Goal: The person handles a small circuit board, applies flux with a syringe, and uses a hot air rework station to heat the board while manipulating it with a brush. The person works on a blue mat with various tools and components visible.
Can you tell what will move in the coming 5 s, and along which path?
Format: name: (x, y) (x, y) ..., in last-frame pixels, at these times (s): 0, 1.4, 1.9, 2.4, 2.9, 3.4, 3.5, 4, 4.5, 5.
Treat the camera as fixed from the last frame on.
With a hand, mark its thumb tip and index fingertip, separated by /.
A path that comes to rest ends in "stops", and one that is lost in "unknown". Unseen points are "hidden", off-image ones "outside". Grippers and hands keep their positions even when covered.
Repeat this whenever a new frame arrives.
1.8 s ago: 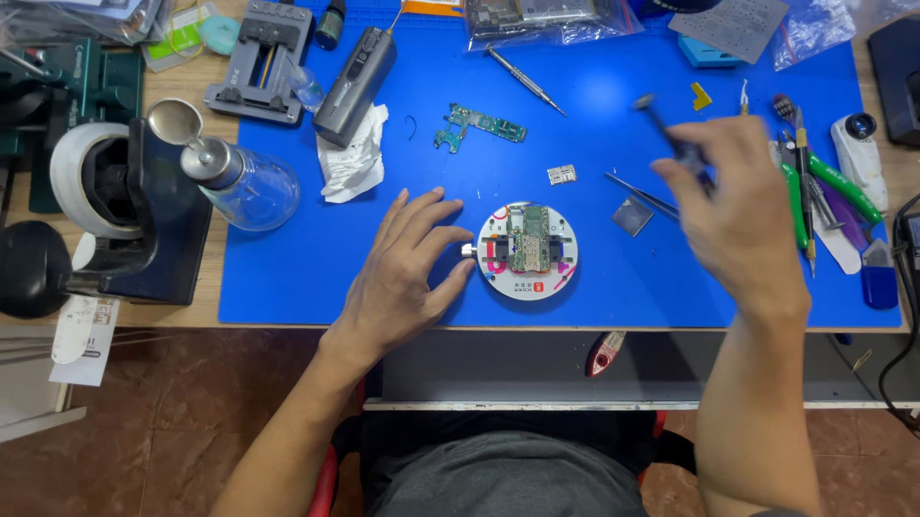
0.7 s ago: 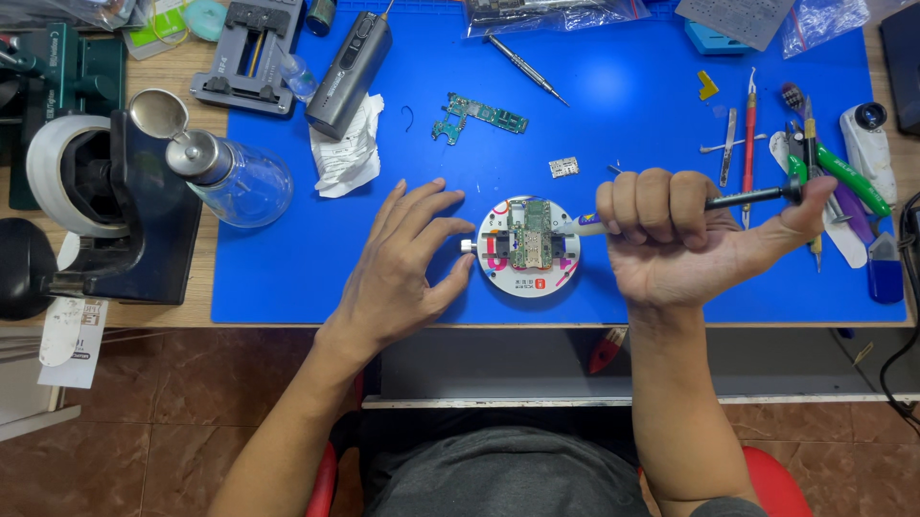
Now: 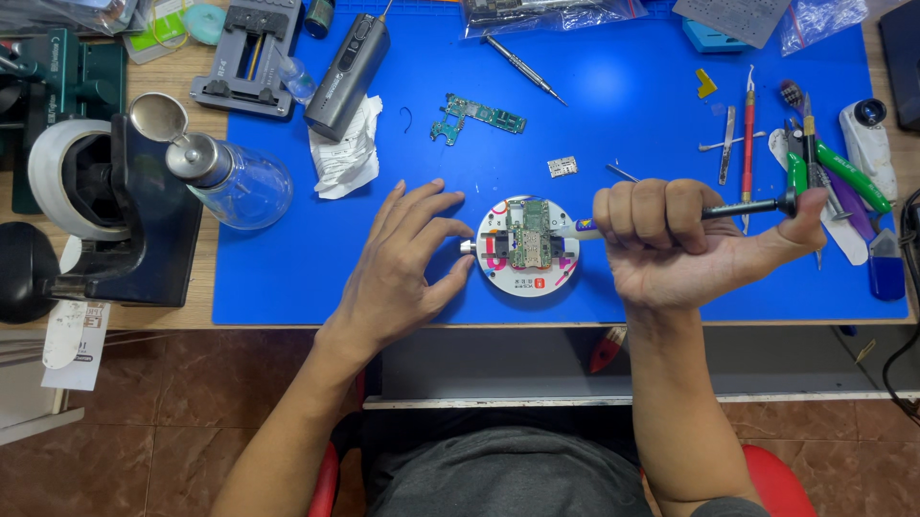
purple flux syringe with black plunger: (670, 218) (669, 231) (671, 235) (672, 245) (672, 252) (676, 267) (693, 276) (758, 302) (634, 287) (665, 253)
round white holder with clamped circuit board: (528, 247) (527, 247) (528, 247) (527, 247) (527, 247) (527, 247) (526, 247) (528, 250) (532, 252) (519, 278)
left hand: (470, 258)/(468, 239) (469, 256)/(465, 242) (469, 256)/(465, 242) (469, 256)/(465, 242) (471, 257)/(465, 243) (469, 256)/(465, 242) (469, 254)/(465, 244) (473, 261)/(473, 239) (517, 305)/(514, 175) (487, 339)/(503, 226)
right hand: (819, 220)/(692, 239) (821, 243)/(693, 254) (824, 246)/(694, 257) (821, 258)/(695, 262) (820, 267)/(695, 272) (829, 273)/(701, 290) (870, 297)/(719, 305) (918, 435)/(737, 334) (567, 293)/(587, 261) (607, 247)/(613, 224)

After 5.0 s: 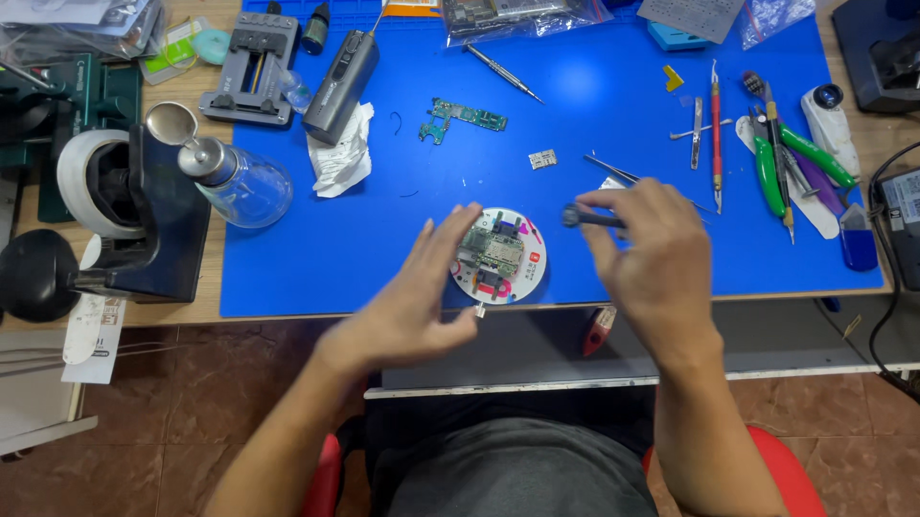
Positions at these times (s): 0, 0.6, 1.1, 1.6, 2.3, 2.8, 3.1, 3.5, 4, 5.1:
purple flux syringe with black plunger: (632, 225) (715, 215) (635, 263) (605, 264) (599, 267) (604, 265) (611, 261) (616, 259) (624, 255) (637, 239)
round white holder with clamped circuit board: (499, 256) (507, 249) (513, 241) (510, 231) stops
left hand: (472, 315)/(482, 207) (498, 305)/(495, 189) (518, 295)/(480, 180) (514, 286)/(470, 177) (514, 285)/(475, 180) stops
right hand: (580, 224)/(583, 201) (861, 264)/(702, 242) (771, 282)/(661, 290) (708, 291)/(619, 297) (695, 285)/(622, 298) (699, 285)/(625, 295) (708, 280)/(631, 292) (714, 278)/(637, 289) (731, 276)/(647, 279) (749, 260)/(659, 268)

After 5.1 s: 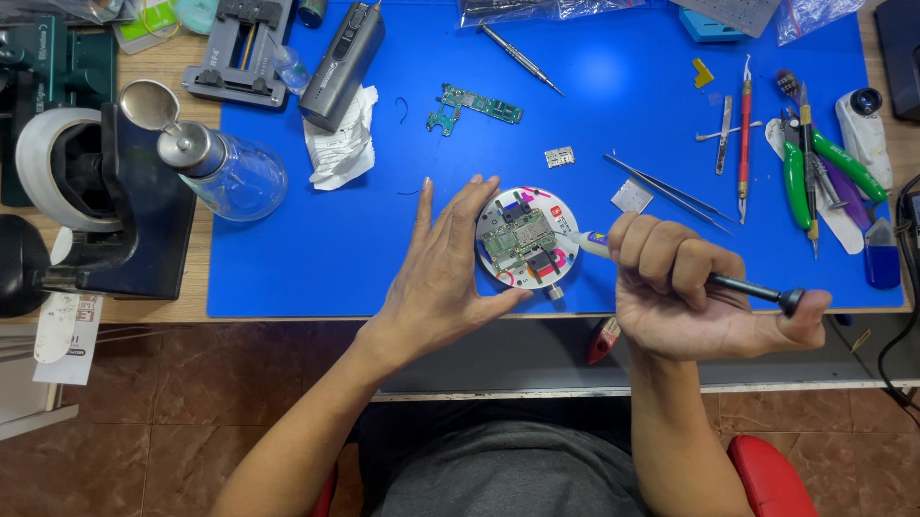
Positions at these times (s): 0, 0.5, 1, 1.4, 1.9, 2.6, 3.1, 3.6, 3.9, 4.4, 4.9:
purple flux syringe with black plunger: (680, 269) (686, 271) (705, 301) (701, 309) (640, 312) (622, 307) (621, 307) (627, 307) (635, 307) (638, 306) (708, 294)
right hand: (821, 312)/(698, 298) (829, 335)/(699, 308) (849, 377)/(710, 329) (852, 407)/(706, 346) (771, 367)/(653, 343) (740, 352)/(640, 339) (737, 355)/(639, 341) (746, 352)/(647, 339) (762, 356)/(653, 339) (763, 351)/(657, 339) (868, 373)/(726, 329)

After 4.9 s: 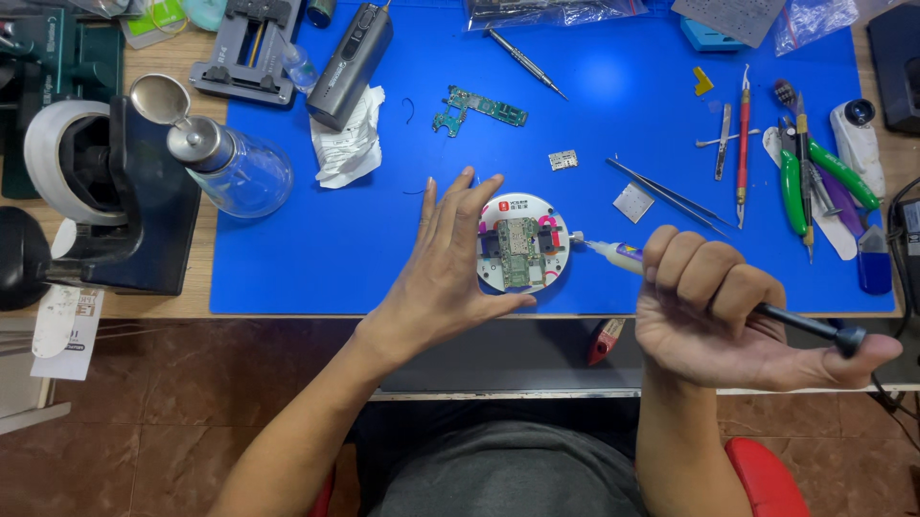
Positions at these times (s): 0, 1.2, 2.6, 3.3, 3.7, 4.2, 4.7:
purple flux syringe with black plunger: (714, 292) (685, 270) (660, 262) (773, 206) (629, 273) stops
left hand: (536, 305)/(501, 183) (513, 297)/(500, 180) stops
right hand: (871, 367)/(730, 327) (851, 305)/(704, 300) (804, 289)/(683, 292) (726, 215)/(794, 192) (589, 276)/(583, 254) stops

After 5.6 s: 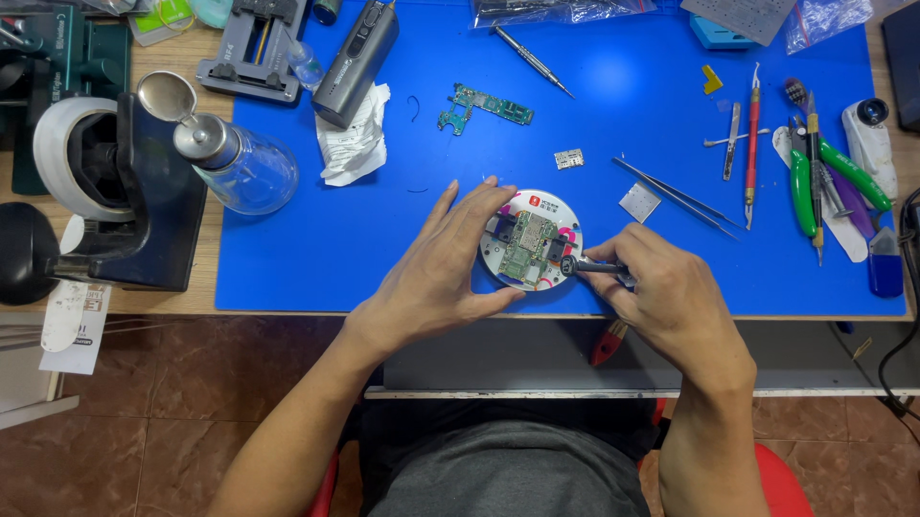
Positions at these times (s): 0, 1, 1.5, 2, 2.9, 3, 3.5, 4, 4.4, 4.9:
purple flux syringe with black plunger: (622, 273) (622, 273) (659, 238) (781, 215) (681, 169) stops
red-handled precision knife: (753, 145) (753, 145) (753, 145) (753, 145) (760, 145) (760, 136) (826, 193) (708, 215) (697, 220) (750, 185)
left hand: (521, 296)/(515, 194) (525, 303)/(507, 183) (569, 262)/(501, 153) (569, 269)/(560, 142) (561, 300)/(539, 172) (557, 292)/(525, 169) (547, 304)/(515, 168) (543, 301)/(516, 165) (535, 291)/(519, 169) (539, 286)/(520, 169)
right hand: (588, 275)/(595, 265) (573, 290)/(581, 222) (628, 250)/(638, 201) (742, 218)/(759, 180) (754, 149)/(763, 148) (769, 151)/(769, 146) (801, 200)/(818, 198) (695, 210)/(702, 204) (686, 215)/(692, 205) (732, 178)/(705, 167)

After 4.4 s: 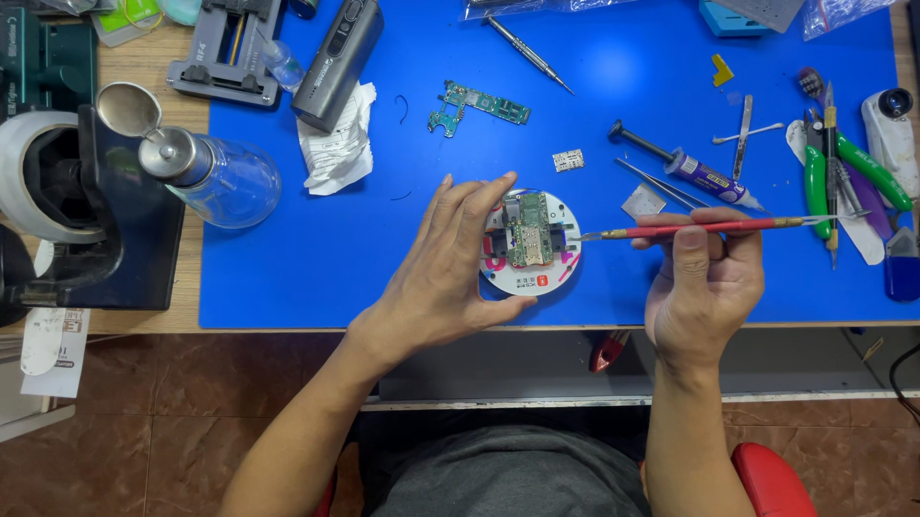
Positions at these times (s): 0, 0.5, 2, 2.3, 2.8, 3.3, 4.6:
round white holder with clamped circuit board: (529, 243) (528, 242) (515, 233) stops
red-handled precision knife: (704, 228) (764, 195) (663, 238) (598, 222) (584, 221) (581, 222) (582, 214)
plain square metal shield cover: (643, 203) (643, 203) (623, 230) (553, 231) stops
left hand: (532, 304)/(513, 178) (536, 300)/(513, 179) (529, 286)/(500, 177) stops
right hand: (692, 225)/(699, 213) (744, 186)/(715, 175) (613, 252)/(625, 210) (549, 253)/(548, 208) (547, 258)/(542, 201) (545, 248)/(534, 201) (547, 249)/(538, 192)

